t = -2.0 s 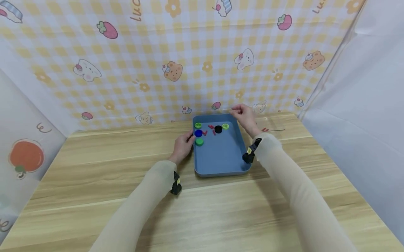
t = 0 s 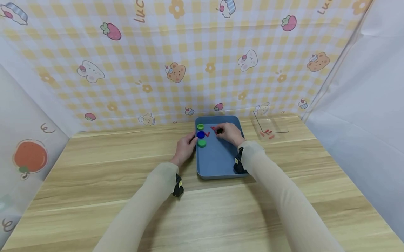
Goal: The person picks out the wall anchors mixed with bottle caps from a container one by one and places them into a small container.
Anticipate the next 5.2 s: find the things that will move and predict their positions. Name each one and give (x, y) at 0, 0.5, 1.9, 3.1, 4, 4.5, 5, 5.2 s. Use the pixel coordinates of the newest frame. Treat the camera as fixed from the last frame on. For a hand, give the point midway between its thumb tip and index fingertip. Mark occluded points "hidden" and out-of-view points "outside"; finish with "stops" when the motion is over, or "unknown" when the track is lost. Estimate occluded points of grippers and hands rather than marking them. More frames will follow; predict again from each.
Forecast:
red wall anchor: (217, 134) (217, 134) (217, 134) (217, 134) (218, 133) (219, 132) (221, 129) (222, 127)
right hand: (213, 133) (213, 132) (215, 133) (214, 134) (215, 136) (217, 134) (219, 130) (219, 128)

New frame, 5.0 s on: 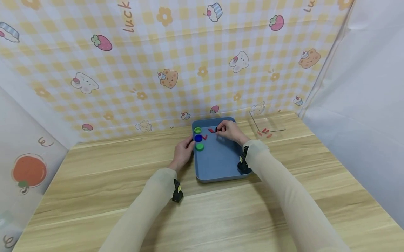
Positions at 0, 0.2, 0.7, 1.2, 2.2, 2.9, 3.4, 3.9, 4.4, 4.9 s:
red wall anchor: (217, 131) (218, 129) (225, 122) (236, 114) (266, 117) (267, 122) (260, 127) stops
right hand: (215, 132) (216, 130) (222, 123) (234, 115) (265, 117) (268, 121) (262, 115) (230, 108) (214, 121) (211, 126)

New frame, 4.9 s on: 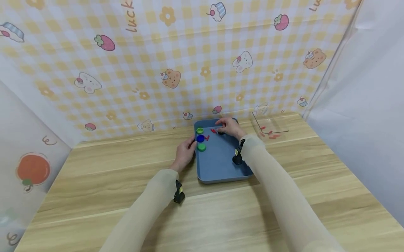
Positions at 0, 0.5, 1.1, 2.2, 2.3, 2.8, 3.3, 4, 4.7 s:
red wall anchor: (214, 131) (214, 131) (214, 131) (214, 131) (214, 131) (215, 129) (216, 129) (218, 125) (226, 119)
right hand: (214, 127) (213, 129) (212, 131) (212, 131) (212, 131) (212, 132) (213, 132) (214, 126) (221, 120)

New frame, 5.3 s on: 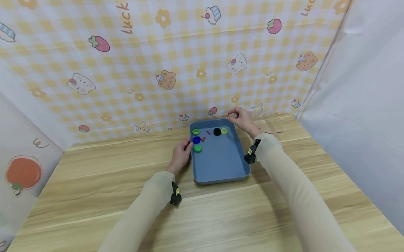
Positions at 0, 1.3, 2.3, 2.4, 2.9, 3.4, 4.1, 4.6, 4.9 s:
red wall anchor: (229, 114) (257, 117) (263, 122) (263, 122) (262, 124) (261, 126) (262, 131) stops
right hand: (225, 116) (253, 118) (262, 122) (262, 123) (261, 124) (260, 123) (253, 113) (224, 111) (214, 119)

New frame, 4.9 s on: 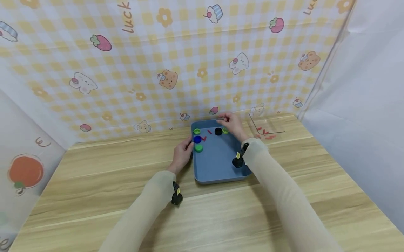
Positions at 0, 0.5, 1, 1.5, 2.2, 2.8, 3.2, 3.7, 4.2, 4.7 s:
red wall anchor: (210, 132) (210, 132) (210, 132) (210, 132) (210, 132) (209, 131) (210, 130) (211, 128) (216, 125) (222, 120)
right hand: (215, 119) (209, 126) (206, 129) (206, 131) (206, 132) (206, 132) (206, 133) (208, 130) (212, 126) (218, 122)

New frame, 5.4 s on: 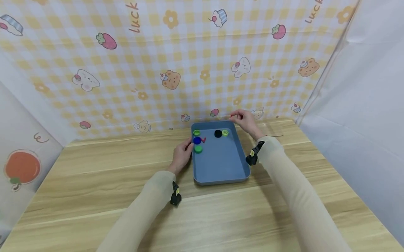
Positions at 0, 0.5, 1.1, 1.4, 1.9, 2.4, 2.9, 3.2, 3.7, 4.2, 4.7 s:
red wall anchor: (230, 116) (241, 115) (254, 117) (259, 121) (265, 124) (268, 124) (268, 124) (267, 125) (266, 134) (266, 134) hidden
right hand: (229, 117) (238, 115) (252, 118) (257, 121) (264, 124) (266, 125) (267, 125) (266, 125) (266, 124) (261, 114) (239, 108)

